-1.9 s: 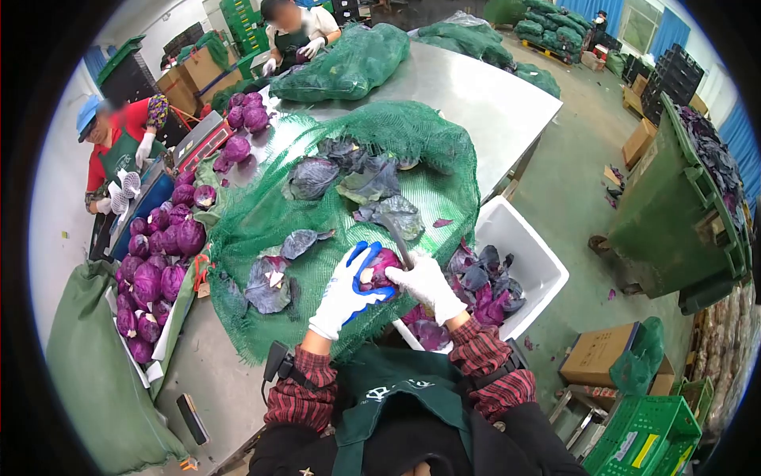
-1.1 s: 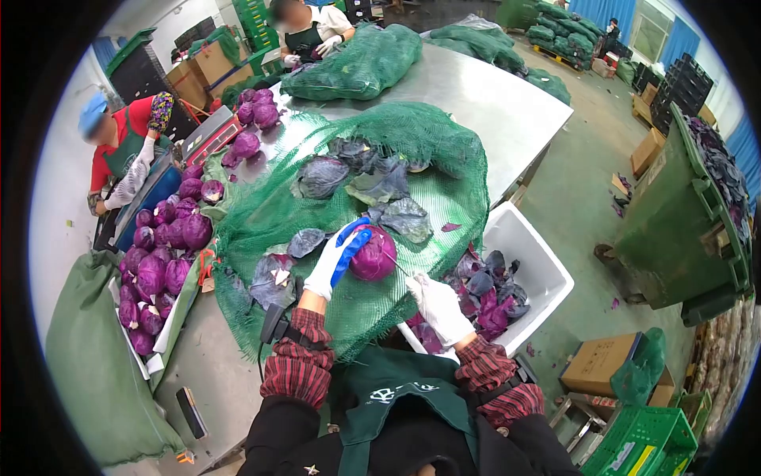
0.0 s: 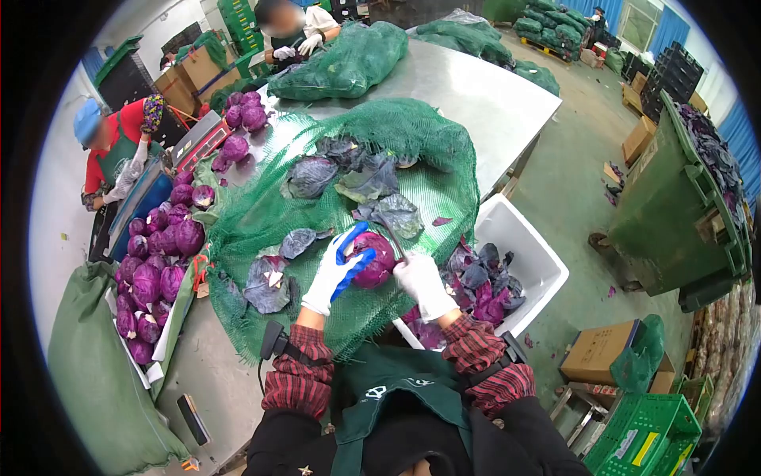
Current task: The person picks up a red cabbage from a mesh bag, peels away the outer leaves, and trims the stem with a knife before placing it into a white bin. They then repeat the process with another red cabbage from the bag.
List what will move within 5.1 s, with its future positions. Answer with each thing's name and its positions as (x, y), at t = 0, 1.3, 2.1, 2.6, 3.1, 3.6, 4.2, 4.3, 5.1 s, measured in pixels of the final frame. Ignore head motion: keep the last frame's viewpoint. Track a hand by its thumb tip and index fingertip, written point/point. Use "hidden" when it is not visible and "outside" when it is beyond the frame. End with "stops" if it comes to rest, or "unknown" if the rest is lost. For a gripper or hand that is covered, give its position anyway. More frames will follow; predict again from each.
knife: (394, 243) (430, 248) (411, 238) (422, 226) (441, 256) (424, 264) (475, 270) (475, 270) (403, 253)
red cabbage: (370, 259) (365, 264) (346, 263) (332, 264) (190, 233) (156, 222) stops
red cabbage: (310, 177) (310, 177) (310, 177) (310, 177) (310, 177) (310, 177) (297, 178) (289, 178) (374, 259)
left hand: (371, 256)/(361, 226) (364, 273)/(352, 236) (297, 259)/(329, 244) (281, 270)/(314, 250) (152, 259)/(165, 234) (263, 204)/(266, 190) (299, 171)/(285, 158) (288, 171)/(282, 157) (381, 249)/(369, 227)
right hand: (402, 262)/(405, 264) (413, 259)/(427, 254) (393, 263)/(412, 237) (413, 256)/(415, 258) (434, 275)/(437, 280) (424, 280)/(425, 269) (471, 301)/(477, 276) (470, 300)/(477, 276) (412, 273)/(413, 269)

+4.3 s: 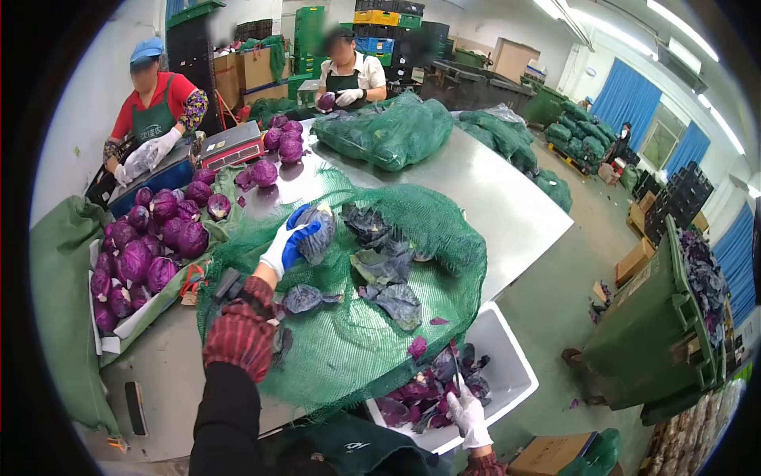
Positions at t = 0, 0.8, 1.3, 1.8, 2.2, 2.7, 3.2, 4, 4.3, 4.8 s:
knife: (458, 371) (398, 341) (395, 339) (391, 337) (388, 333) (399, 354) (394, 354) (404, 348) (408, 371) (412, 353)
red cabbage: (313, 234) (370, 339) (379, 342) (353, 356) (355, 351) (371, 347) (365, 352) (380, 342) stops
large outer cabbage leaf: hidden hidden hidden hidden (322, 287) (327, 242) stops
left hand: (316, 229)/(312, 210) (382, 334)/(374, 309) (392, 342)/(379, 315) (351, 363)/(349, 328) (321, 289)/(316, 263) (380, 364)/(373, 323) (374, 366)/(366, 329) (386, 346)/(387, 317) (379, 341)/(381, 313) (384, 359)/(382, 326)
right hand: (446, 396)/(458, 376) (401, 361)/(402, 357) (400, 347)/(399, 349) (376, 352)/(377, 354) (369, 352)/(370, 343) (396, 370)/(411, 353) (392, 364)/(393, 368) (414, 370)/(411, 362) (408, 383)/(412, 374) (399, 344)/(401, 339)

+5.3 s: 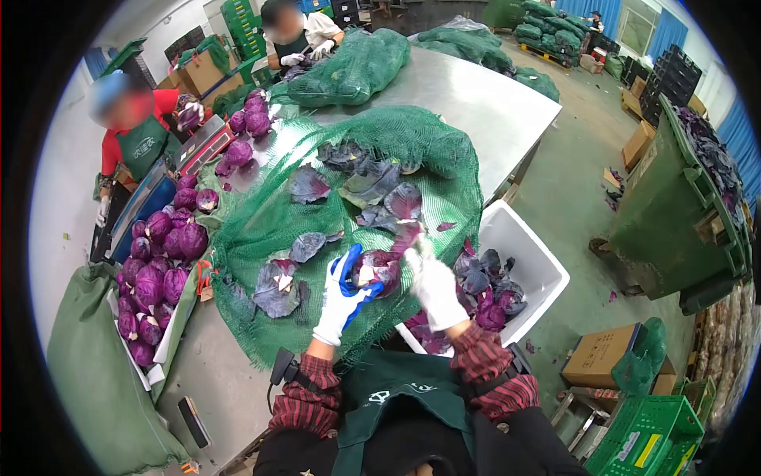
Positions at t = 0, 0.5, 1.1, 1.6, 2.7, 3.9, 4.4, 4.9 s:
knife: (420, 242) (416, 241) (411, 241) (458, 257) (433, 306) hidden hidden (438, 259)
red cabbage: (376, 273) (383, 274) (392, 271) (370, 270) (384, 260) (379, 283) (389, 272) (383, 279)
left hand: (379, 288)/(357, 250) (389, 293)/(370, 254) (400, 287)/(383, 250) (366, 282)/(352, 250) (392, 276)/(377, 236) (384, 310)/(371, 260) (396, 300)/(380, 252) (393, 301)/(367, 257)
right hand: (406, 257)/(425, 238) (396, 278)/(411, 255) (413, 261)/(413, 264) (448, 264)/(454, 265) (438, 311)/(441, 299) (397, 261)/(404, 263) (396, 286)/(411, 258) (439, 260)/(442, 258)

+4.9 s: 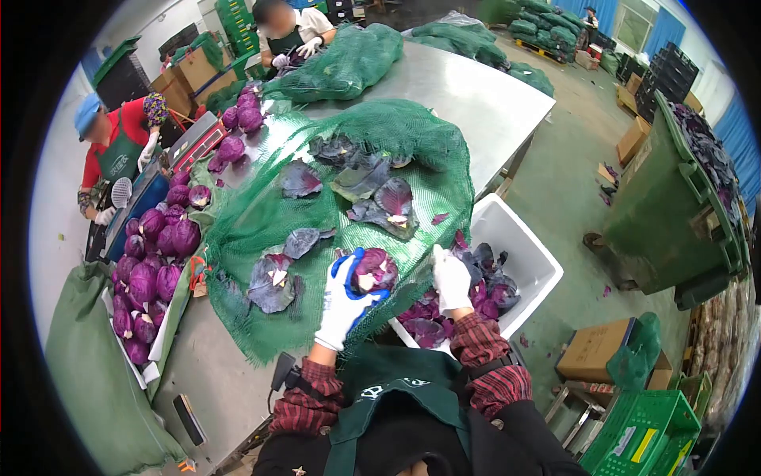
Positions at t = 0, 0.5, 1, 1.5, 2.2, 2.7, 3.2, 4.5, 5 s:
knife: (429, 252) (397, 248) (449, 242) (401, 244) (403, 240) (397, 242) (393, 238) (402, 239) (394, 246)
red cabbage: (373, 273) (383, 270) (371, 270) (374, 265) (390, 271) (387, 272) (389, 274) (395, 270) (396, 273)
left hand: (383, 294)/(357, 251) (390, 292)/(373, 250) (370, 282)/(361, 244) (375, 263)/(363, 235) (400, 291)/(388, 239) (400, 295)/(386, 246) (401, 300)/(389, 247) (402, 297)/(390, 241) (401, 302)/(390, 247)
right hand: (429, 254)/(433, 252) (395, 271)/(399, 278) (430, 266)/(444, 253) (402, 265)/(401, 267) (411, 258)/(416, 260) (398, 272)/(400, 259) (395, 267)/(407, 261) (402, 270)/(397, 253) (404, 265)/(402, 258)

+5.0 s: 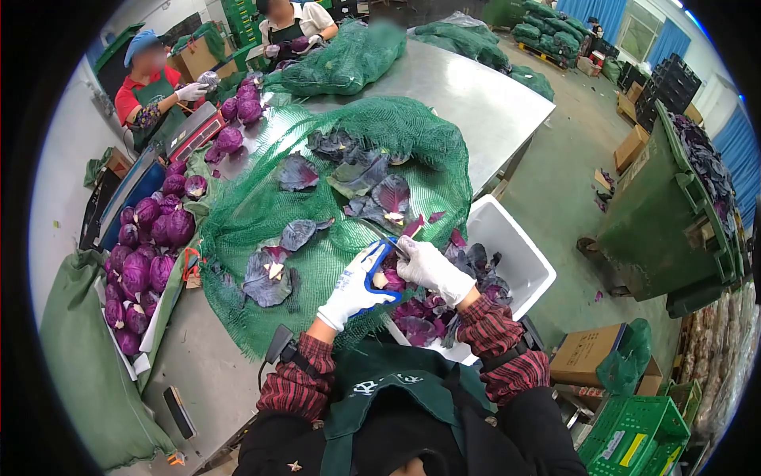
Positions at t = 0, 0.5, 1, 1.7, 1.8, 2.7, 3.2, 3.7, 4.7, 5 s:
knife: (390, 243) (430, 244) (438, 240) (446, 223) (412, 221) (386, 237) (375, 238) (382, 244) (387, 318) (392, 200)
red cabbage: (391, 270) (380, 264) (374, 267) (317, 257) (330, 262) (341, 271) (218, 259) (136, 239) hidden hidden
green mesh bag: (334, 213) (334, 213) (334, 213) (334, 213) (334, 213) (334, 213) (334, 213) (334, 213) (342, 214) (325, 227)
left hand: (395, 299)/(386, 244) (385, 288)/(371, 243) (376, 293)/(365, 249) (286, 260)/(312, 240) (299, 263)/(317, 240) (305, 262)/(325, 237) (192, 263)/(214, 242) (151, 249)/(158, 240) (360, 244)/(361, 232) (317, 270)/(318, 261)
right hand: (399, 262)/(398, 255) (419, 258)/(432, 255) (421, 248)/(434, 239) (422, 240)/(443, 223) (388, 245)/(413, 209) (366, 260)/(362, 256) (366, 249)/(368, 239) (376, 258)/(374, 254) (379, 343)/(366, 345) (390, 233)/(422, 185)

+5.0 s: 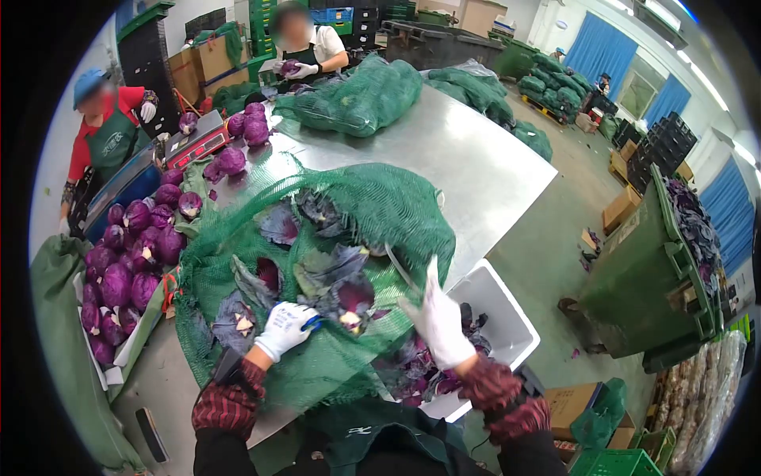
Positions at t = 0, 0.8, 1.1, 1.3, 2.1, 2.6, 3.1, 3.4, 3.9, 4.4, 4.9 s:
knife: (402, 273) (455, 276) (446, 297) (464, 290) (420, 338) (412, 325) (413, 320) (414, 315) (417, 304) (420, 289) (500, 311)
red cabbage: hidden (377, 291) (386, 300) (391, 310) (381, 328) (383, 335) (356, 317) (387, 323) (371, 324) (380, 301) (374, 316)
green mesh bag: (319, 274) (299, 300) (292, 295) (302, 295) stops
left hand: (313, 326)/(314, 317) (266, 333)/(261, 305) (399, 349)/(410, 326) (403, 364)/(417, 348) (393, 332)/(382, 298) (396, 333)/(387, 302) (357, 312)/(348, 292) (393, 331)/(387, 304) (365, 328)/(365, 306) (374, 313)/(369, 283) (374, 338)/(367, 300)
right hand: (396, 305)/(434, 261) (442, 304)/(449, 302) (435, 317)/(448, 318) (438, 311)/(443, 309) (420, 350)/(424, 339) (417, 346)/(420, 347) (409, 342)/(411, 336) (382, 349)/(423, 310) (438, 334)/(459, 325) (392, 333)/(407, 289) (488, 313)/(488, 306)

